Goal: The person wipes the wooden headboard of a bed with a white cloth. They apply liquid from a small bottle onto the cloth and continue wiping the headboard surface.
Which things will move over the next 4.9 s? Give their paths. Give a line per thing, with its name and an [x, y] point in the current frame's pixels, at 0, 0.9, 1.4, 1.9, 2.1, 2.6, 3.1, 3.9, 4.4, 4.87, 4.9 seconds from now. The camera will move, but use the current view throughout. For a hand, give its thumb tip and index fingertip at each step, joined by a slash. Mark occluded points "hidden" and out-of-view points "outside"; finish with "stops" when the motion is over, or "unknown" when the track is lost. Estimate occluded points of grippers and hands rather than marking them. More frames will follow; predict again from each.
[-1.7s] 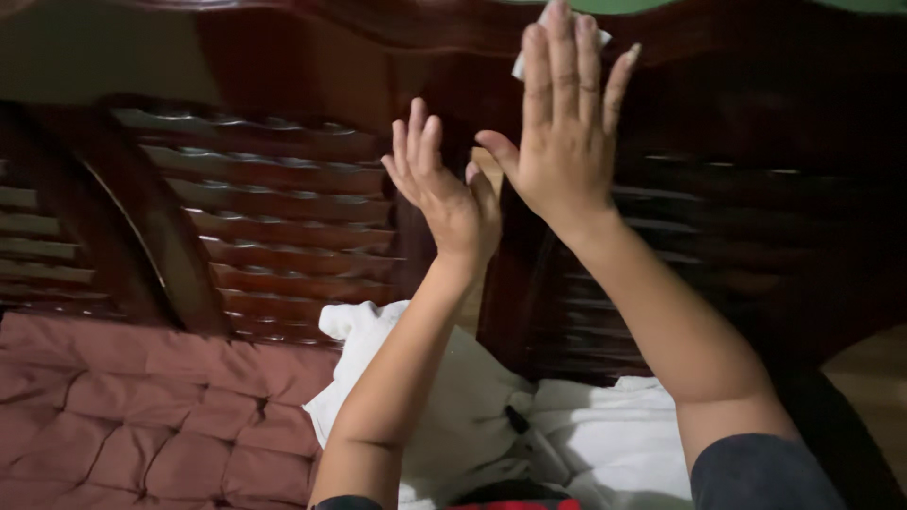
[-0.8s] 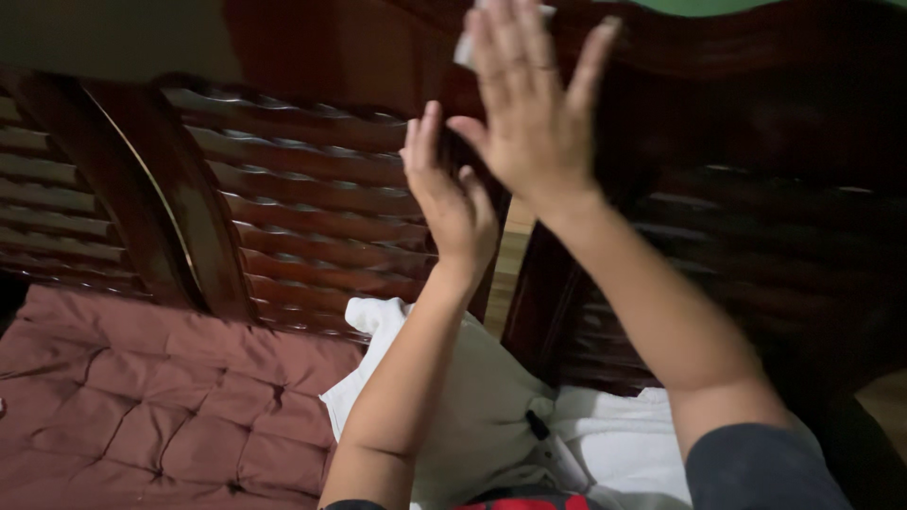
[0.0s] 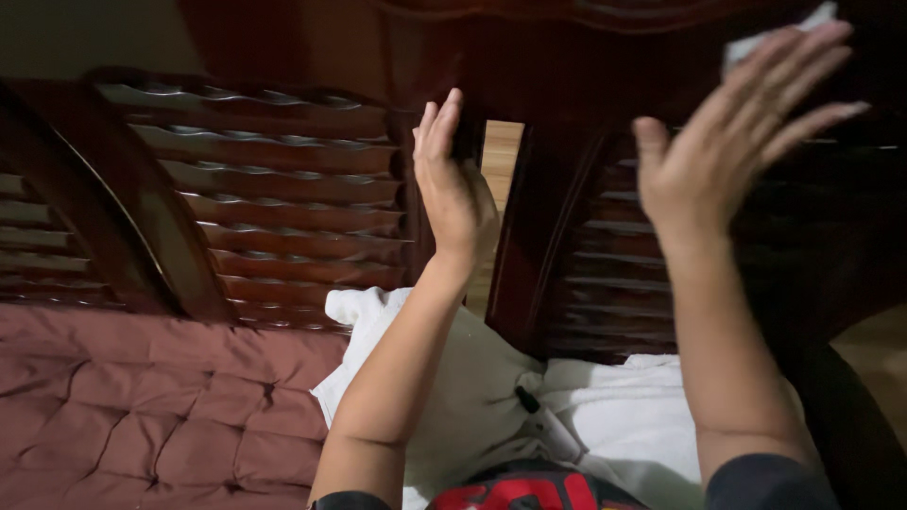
small white cloth: [774, 41] [537, 216] [588, 139] [541, 234] [535, 245] [699, 83] [673, 60] [699, 80] outside [742, 62] [738, 53]
left hand: [461, 164]/[453, 106] [485, 180]/[509, 156] [501, 184]/[518, 146] [509, 192]/[533, 160] [516, 196]/[538, 168] [518, 197]/[536, 169] [531, 195]/[544, 165] [564, 206]/[590, 161] [567, 222]/[587, 179] [638, 243]/[664, 193] [641, 245]/[667, 194]
right hand: [649, 137]/[773, 59] [495, 273]/[523, 213] [517, 190]/[594, 145] [514, 269]/[539, 226] [538, 259]/[541, 235] [680, 106]/[681, 87] [580, 116]/[700, 24] [615, 149]/[697, 65] [820, 156]/outside [648, 139]/[715, 49] [647, 140]/[702, 53]

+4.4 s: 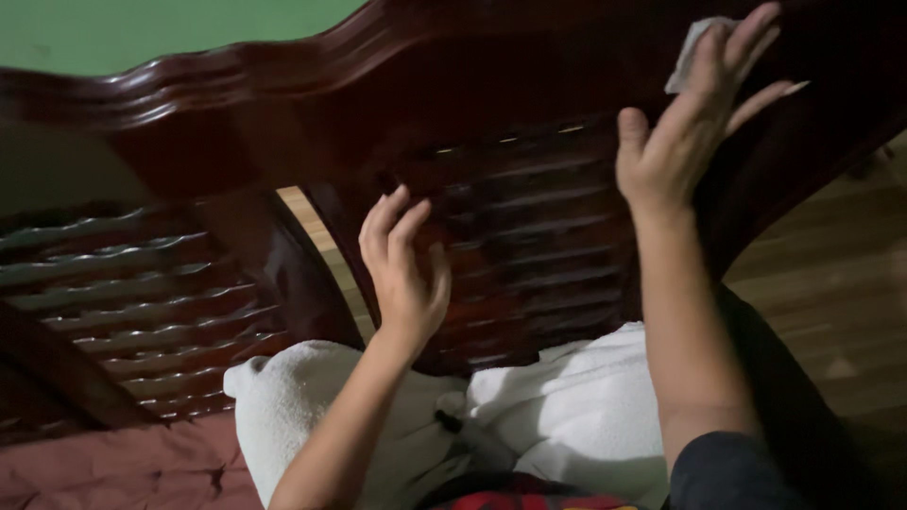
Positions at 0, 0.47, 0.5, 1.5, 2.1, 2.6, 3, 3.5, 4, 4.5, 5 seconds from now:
small white cloth: [700, 51] [529, 59] [526, 49] [861, 8] [880, 11] [594, 70] [800, 59] [701, 166] [759, 115] [841, 43] [700, 41]
left hand: [431, 244]/[425, 205] [496, 249]/[492, 202] [499, 250]/[495, 202] [570, 223]/[583, 168] [556, 237]/[565, 186] [534, 232]/[534, 186] [529, 240]/[529, 197] [558, 250]/[562, 206] [554, 253]/[560, 212] [550, 254]/[554, 212] [547, 254]/[550, 212]
right hand: [632, 123]/[721, 36] [471, 151]/[504, 51] [472, 151]/[499, 55] [728, 87]/[863, 20] [731, 95]/[857, 29] [528, 160]/[585, 75] [685, 119]/[785, 67] [621, 206]/[698, 162] [716, 93]/[826, 48] [706, 113]/[817, 61] [630, 46]/outside

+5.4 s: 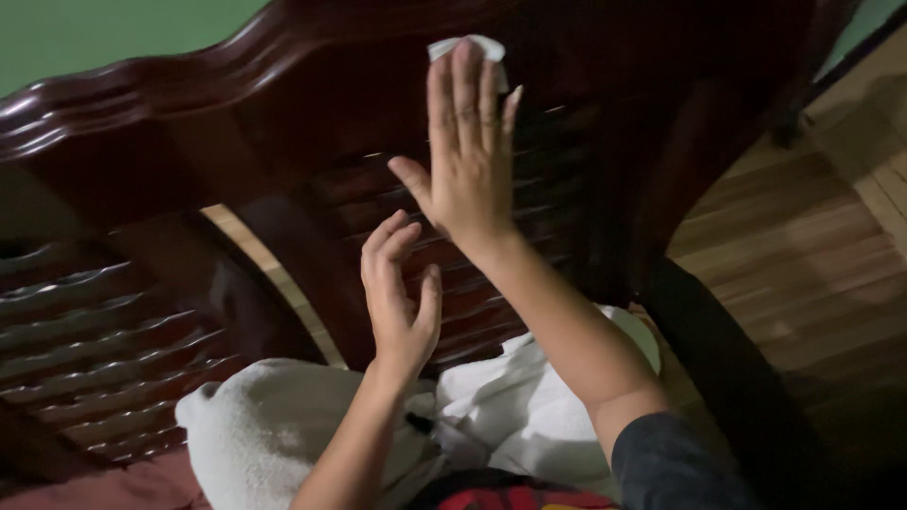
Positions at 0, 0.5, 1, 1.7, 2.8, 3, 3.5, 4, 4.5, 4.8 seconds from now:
small white cloth: [468, 57] [275, 153] [511, 80] [608, 121] [539, 137] [622, 113] [602, 157] [488, 190] [441, 192] [597, 154]
left hand: [430, 267]/[416, 228] [341, 290]/[309, 262] [385, 284]/[368, 254] [372, 278]/[359, 252] [371, 286]/[371, 275] [379, 287]/[382, 274] [378, 286]/[383, 275] [375, 295]/[376, 284] [355, 292]/[355, 281] [326, 287]/[325, 275]
right hand: [392, 160]/[446, 61] [265, 234]/[254, 158] [444, 165]/[495, 89] [526, 173]/[593, 125] [478, 201]/[530, 143] [547, 177]/[615, 119] [548, 204]/[602, 156] [428, 250]/[479, 188] [409, 252]/[431, 198] [532, 199]/[587, 157]

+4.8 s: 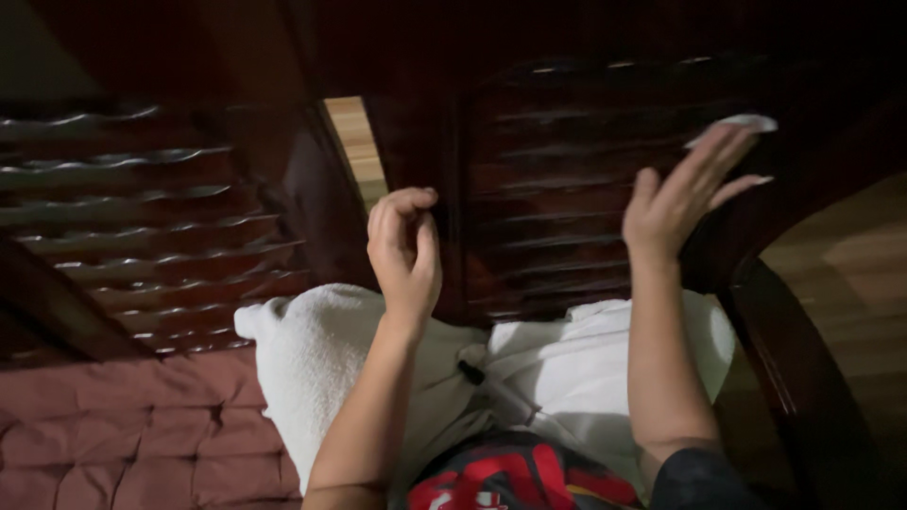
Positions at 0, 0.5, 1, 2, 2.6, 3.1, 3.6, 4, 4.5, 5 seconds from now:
small white cloth: [735, 129] [540, 138] [531, 58] [528, 44] [422, 60] [453, 73] [484, 85] [467, 186] [470, 276] [493, 134]
left hand: [423, 217]/[429, 203] [411, 206]/[379, 169] [417, 209]/[390, 170] [418, 210]/[387, 171] [415, 212]/[383, 174] [420, 210]/[391, 172] [420, 211]/[393, 176] [425, 213]/[399, 177] [437, 214]/[424, 184] [451, 218]/[449, 192]
right hand: [643, 165]/[720, 131] [471, 203]/[529, 137] [459, 156]/[494, 73] [550, 51]/[549, 68] [440, 89]/[422, 68] [463, 231]/[454, 228] [503, 69]/[485, 74] [478, 181]/[471, 183] [479, 274]/[470, 270] [506, 137]/[495, 127]

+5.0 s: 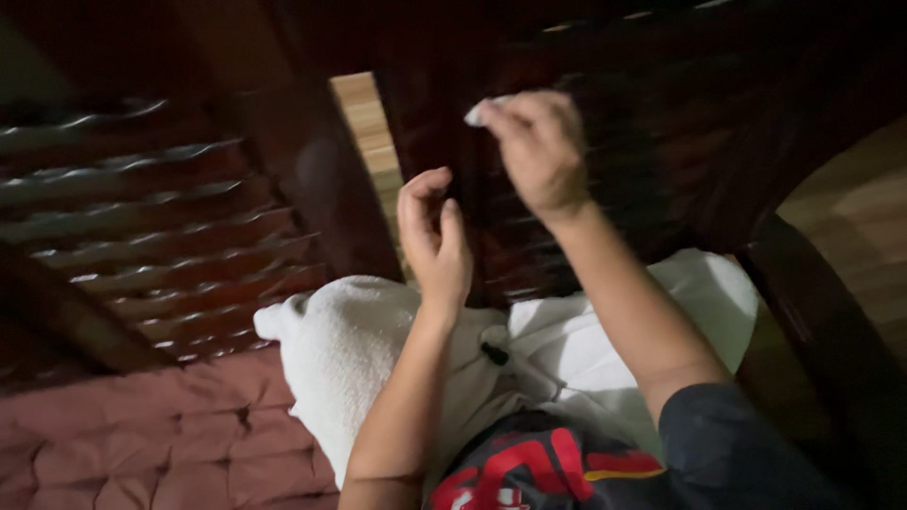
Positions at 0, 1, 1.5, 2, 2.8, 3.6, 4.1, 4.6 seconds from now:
small white cloth: [483, 112] [789, 56] outside [760, 118] [731, 132] outside hidden hidden
left hand: [449, 203]/[444, 177] [489, 210]/[488, 174] [560, 214]/[566, 180] [591, 226]/[601, 192] [625, 216]/[639, 182] [795, 143]/[834, 94] [763, 134]/[790, 91] [738, 154]/[758, 115]
right hand: [496, 114]/[484, 105] [787, 66]/[794, 59] outside [766, 110]/[767, 112] [737, 136]/[733, 129] outside unknown

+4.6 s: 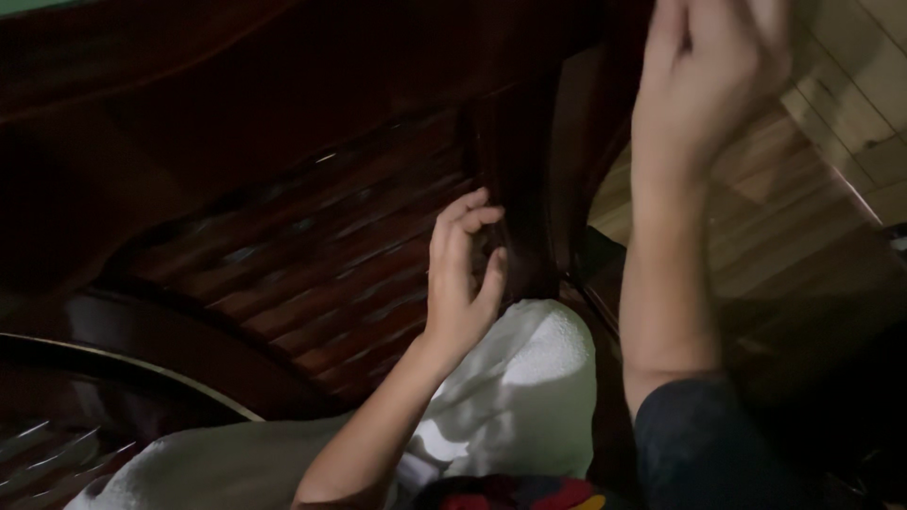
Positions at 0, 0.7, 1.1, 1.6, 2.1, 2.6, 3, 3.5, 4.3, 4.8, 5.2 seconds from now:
small white cloth: hidden [533, 39] [529, 146] [529, 236] [478, 112] [490, 185] [481, 180] [360, 230] [243, 331] [476, 211] [483, 205]
left hand: [498, 249]/[497, 212] [470, 273]/[463, 237] [449, 286]/[447, 258] [455, 297]/[453, 269] [444, 308]/[445, 283] [406, 334]/[404, 307] [322, 353]/[319, 330] [300, 384]/[294, 364] [268, 388]/[251, 367] [279, 385]/[270, 366] [284, 383]/[275, 363]

